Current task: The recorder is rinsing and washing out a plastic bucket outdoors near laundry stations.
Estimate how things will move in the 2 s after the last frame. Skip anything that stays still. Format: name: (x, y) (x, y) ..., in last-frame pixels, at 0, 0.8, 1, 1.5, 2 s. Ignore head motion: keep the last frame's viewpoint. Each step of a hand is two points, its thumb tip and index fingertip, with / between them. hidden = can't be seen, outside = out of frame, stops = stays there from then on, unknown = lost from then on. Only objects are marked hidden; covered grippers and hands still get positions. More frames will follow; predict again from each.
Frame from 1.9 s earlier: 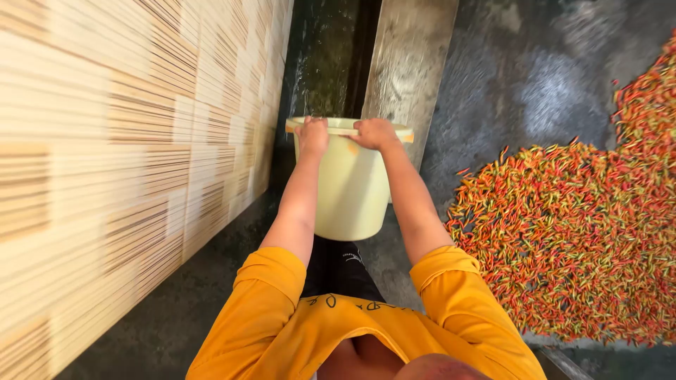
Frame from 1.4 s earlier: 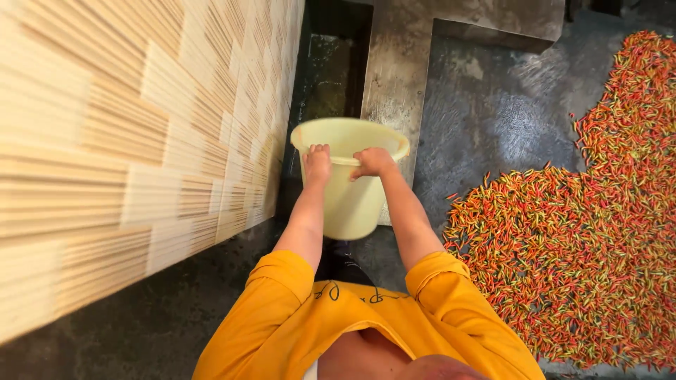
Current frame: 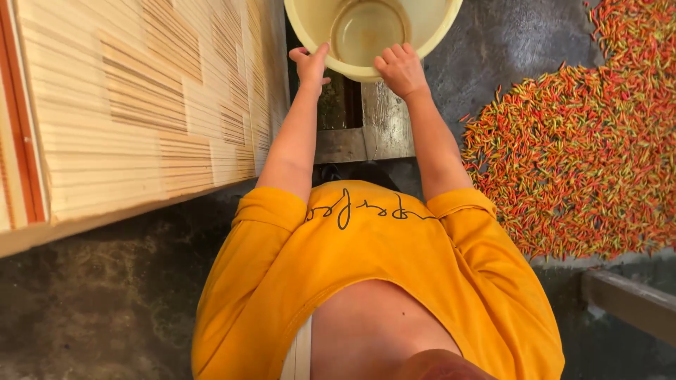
pale yellow plastic bucket: (372, 23) (376, 3) outside outside outside
left hand: (328, 43)/(308, 50) (337, 39)/(330, 36) (341, 28)/(334, 26) (344, 12)/(336, 19) (345, 6)/(334, 12)
right hand: (384, 64)/(385, 67) (401, 50)/(403, 51) (406, 35)/(407, 32) (410, 8)/(409, 2) (413, 2)/outside

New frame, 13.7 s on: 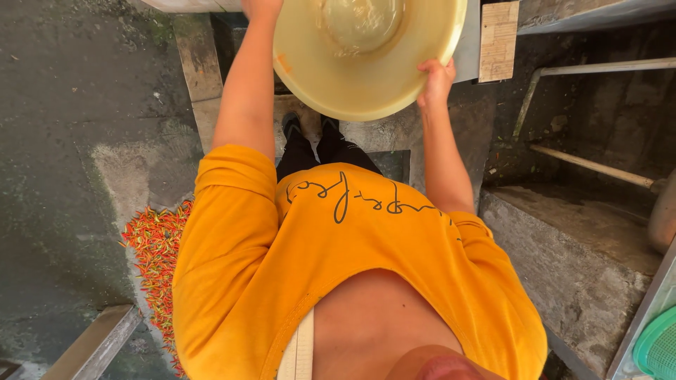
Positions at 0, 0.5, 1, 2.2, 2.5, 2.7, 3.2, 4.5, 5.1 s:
pale yellow plastic bucket: (368, 44) (360, 35) (367, 41) (325, 21) (303, 24) (322, 32) (327, 37) (328, 38) (321, 30)
right hand: (424, 63)/(433, 47) (416, 62)/(425, 45) (423, 75)/(432, 61) (395, 47)/(400, 31) (378, 41)/(382, 27) (392, 50)/(398, 37) (400, 52)/(405, 43) (400, 58)/(406, 47) (393, 52)/(399, 39)

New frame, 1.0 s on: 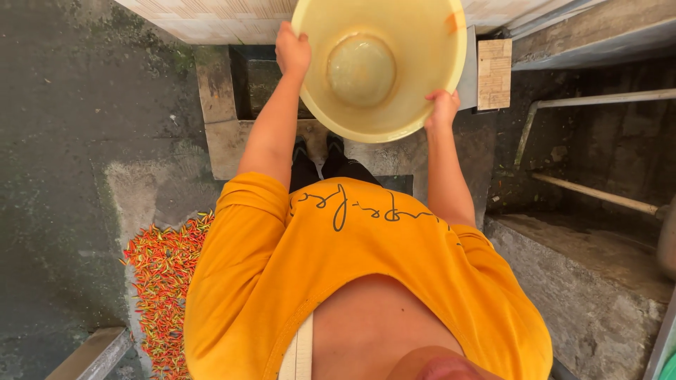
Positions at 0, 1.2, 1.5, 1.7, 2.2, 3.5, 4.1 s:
pale yellow plastic bucket: (378, 61) (340, 43) (321, 45) (337, 52) (342, 56) (343, 57) (336, 50)
left hand: (304, 33)/(294, 29) (262, 36)/(250, 37) (244, 43)/(233, 46) (258, 46)/(246, 47) (261, 44)/(251, 47) (268, 54)/(258, 56) (261, 55)/(251, 58)
right hand: (431, 93)/(439, 80) (405, 67)/(409, 53) (389, 61)/(393, 49) (402, 69)/(407, 58) (409, 71)/(414, 64) (410, 76)/(415, 67) (403, 71)/(408, 59)

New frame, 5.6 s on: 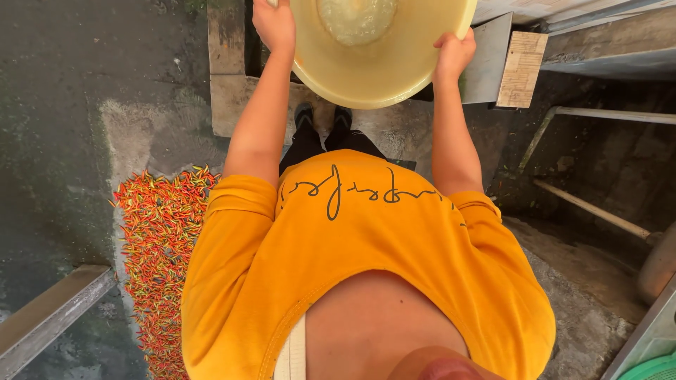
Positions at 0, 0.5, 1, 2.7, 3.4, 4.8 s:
pale yellow plastic bucket: (373, 42) (370, 51) (333, 47) (200, 63) (287, 38) (358, 47)
right hand: (442, 39)/(448, 27) (435, 41)/(439, 34) (361, 75)/(378, 49) (290, 44)/(282, 44) (287, 61)/(304, 64) (443, 20)/(448, 24)

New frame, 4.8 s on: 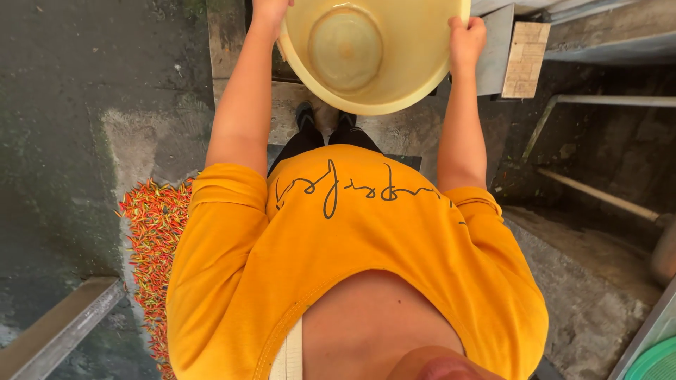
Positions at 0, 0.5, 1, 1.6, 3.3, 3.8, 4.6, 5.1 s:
pale yellow plastic bucket: (369, 46) (383, 43) (392, 52) (401, 50) (403, 53) (421, 46) (400, 48) (399, 54)
right hand: (455, 16)/(459, 20) (460, 30)/(461, 20) (451, 59)/(457, 51) (450, 58)/(457, 55) (468, 71)/(470, 65) (473, 86)/(474, 81) (453, 68)/(454, 63) (453, 85)/(452, 81)

